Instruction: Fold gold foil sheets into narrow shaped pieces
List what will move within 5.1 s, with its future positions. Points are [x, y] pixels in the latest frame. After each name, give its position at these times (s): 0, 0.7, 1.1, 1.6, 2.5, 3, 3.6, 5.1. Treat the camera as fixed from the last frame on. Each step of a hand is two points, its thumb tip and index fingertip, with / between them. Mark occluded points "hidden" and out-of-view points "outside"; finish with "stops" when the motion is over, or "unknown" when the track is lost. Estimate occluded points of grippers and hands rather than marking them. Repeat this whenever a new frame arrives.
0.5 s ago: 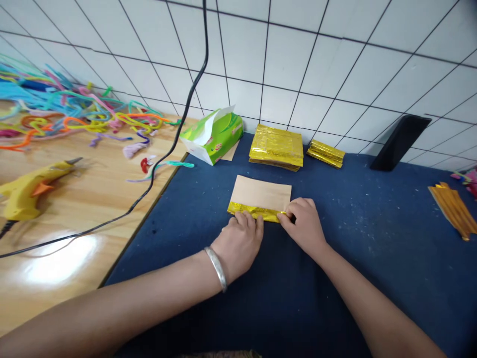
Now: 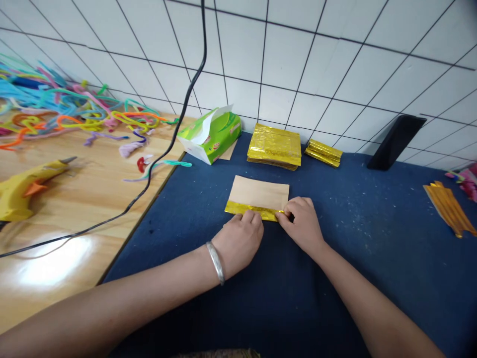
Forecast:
gold foil sheet with tan backing: [258, 199] [258, 198] [259, 197] [258, 199] [259, 199] [264, 203] [271, 209] [275, 215]
left hand: [256, 232]/[261, 224] [259, 233]/[266, 220] [257, 234]/[263, 221] [248, 226]/[239, 229] [242, 221]/[235, 227] [253, 224]/[239, 221] [265, 221]/[252, 203] [257, 223]/[265, 208]
right hand: [280, 214]/[290, 221] [271, 229]/[267, 215] [261, 244]/[265, 218] [268, 245]/[278, 221] [269, 243]/[282, 220] [273, 236]/[283, 239] [294, 208]/[294, 194] [300, 214]/[286, 203]

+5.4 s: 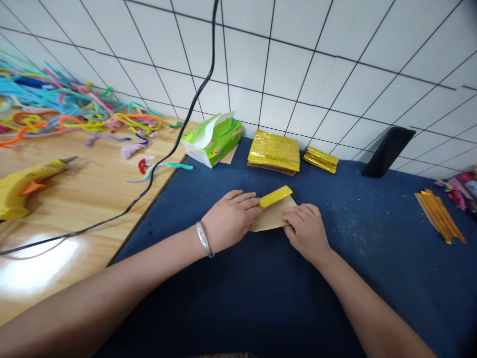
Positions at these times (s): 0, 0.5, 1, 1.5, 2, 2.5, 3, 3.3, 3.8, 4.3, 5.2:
gold foil sheet with tan backing: [270, 211] [266, 217] [266, 214] [268, 212] [268, 211] [266, 205] [265, 202] [265, 203] [268, 216] stops
left hand: [251, 219]/[262, 213] [245, 251]/[252, 229] unknown
right hand: [290, 221]/[284, 222] [283, 228]/[276, 227] [284, 222]/[281, 222] [289, 212]/[288, 202] [293, 209]/[292, 197] [293, 209]/[293, 196] [285, 219]/[277, 209] [283, 220]/[275, 208] [280, 222]/[276, 206] stops

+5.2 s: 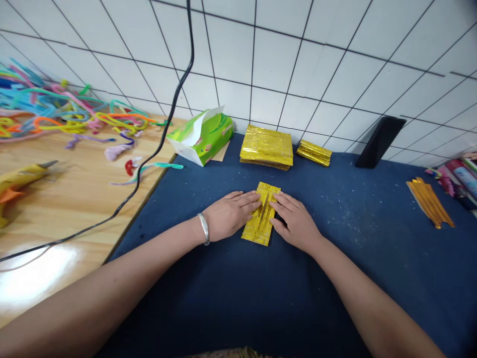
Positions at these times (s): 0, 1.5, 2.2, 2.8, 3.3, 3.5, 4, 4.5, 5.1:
left hand: [251, 216]/[263, 204] [248, 221]/[264, 209] [243, 223]/[267, 218] [245, 225]/[268, 218] [248, 226]/[268, 218] [254, 229]/[268, 219] [253, 235]/[266, 217] stops
right hand: [274, 219]/[270, 203] [276, 221]/[269, 204] [276, 220]/[269, 204] [277, 212]/[274, 194] [272, 225]/[275, 195] [271, 231]/[275, 196] unknown

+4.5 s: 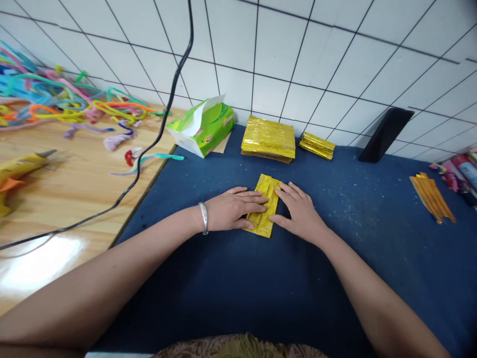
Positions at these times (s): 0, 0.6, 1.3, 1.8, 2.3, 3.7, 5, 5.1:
gold foil sheet with tan backing: [262, 206] [263, 205] [264, 205] [262, 206] [263, 206] [264, 198] stops
left hand: [254, 227]/[268, 210] [255, 226]/[268, 210] [255, 226]/[269, 209] [254, 226]/[269, 194] [251, 225]/[270, 183] [257, 219]/[267, 190] [257, 202]/[271, 195] [257, 202]/[271, 195]
right hand: [273, 217]/[276, 191] [274, 214]/[272, 204] [270, 224]/[273, 199] [268, 228]/[272, 196] [270, 229]/[274, 186] [272, 218]/[272, 196] [279, 211]/[267, 200] [277, 213]/[265, 203]

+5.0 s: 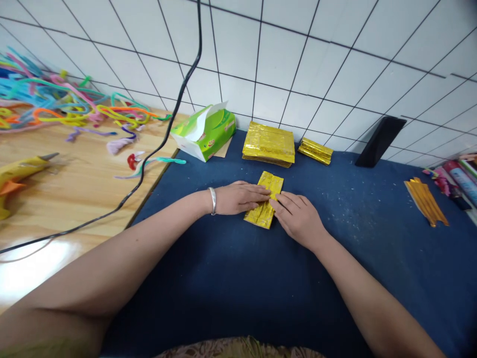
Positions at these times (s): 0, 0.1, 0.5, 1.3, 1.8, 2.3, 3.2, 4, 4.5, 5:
left hand: [258, 206]/[272, 199] [258, 205]/[272, 199] [255, 204]/[271, 199] [251, 206]/[270, 204] [239, 218]/[266, 206] [248, 220]/[254, 215] [251, 215]/[252, 213] [255, 210]/[254, 211] stops
right hand: [280, 214]/[268, 204] [278, 217]/[266, 206] [273, 221]/[265, 219] [273, 221]/[264, 216] [274, 219]/[264, 215] [274, 222]/[265, 217] [275, 215]/[273, 218] [274, 213]/[276, 217] stops

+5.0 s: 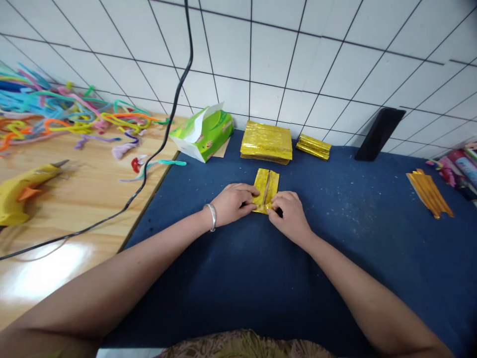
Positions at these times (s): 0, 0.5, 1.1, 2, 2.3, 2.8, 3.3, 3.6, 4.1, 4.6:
left hand: [255, 207]/[251, 207] [255, 208]/[249, 208] [250, 204]/[257, 204] [238, 207]/[259, 212] [225, 203]/[254, 210] [232, 208]/[252, 211] [251, 223]/[257, 214] [254, 225]/[264, 212] stops
right hand: [272, 210]/[275, 212] [271, 211]/[275, 213] [272, 210]/[273, 205] [274, 220]/[263, 213] [282, 219]/[267, 213] [290, 217]/[271, 214] [278, 221]/[270, 213] [278, 222]/[269, 213] [283, 220]/[271, 213] [289, 221]/[273, 213]

